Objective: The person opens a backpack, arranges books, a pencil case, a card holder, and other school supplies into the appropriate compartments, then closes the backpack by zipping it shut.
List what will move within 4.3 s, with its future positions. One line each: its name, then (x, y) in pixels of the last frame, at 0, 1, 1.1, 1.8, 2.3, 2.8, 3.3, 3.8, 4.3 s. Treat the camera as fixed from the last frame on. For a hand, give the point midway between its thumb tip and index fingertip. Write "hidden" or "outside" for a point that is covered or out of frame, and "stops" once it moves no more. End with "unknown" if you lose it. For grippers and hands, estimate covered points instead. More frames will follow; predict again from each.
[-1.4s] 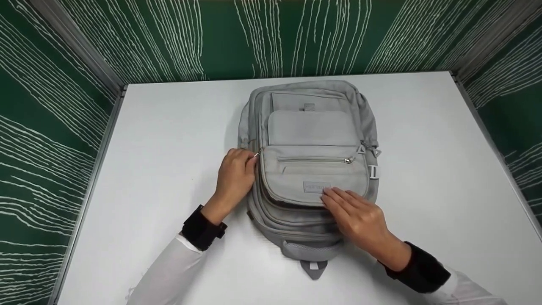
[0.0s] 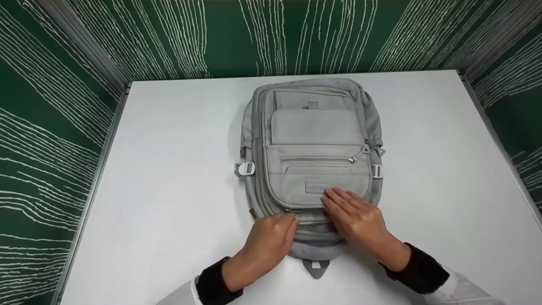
left hand: (306, 223) (341, 231) (338, 232) (321, 211) (313, 203) (308, 203) stops
right hand: (337, 200) (338, 203) (338, 206) (340, 218) (342, 222) (350, 221) (391, 205) (398, 178) (393, 153)

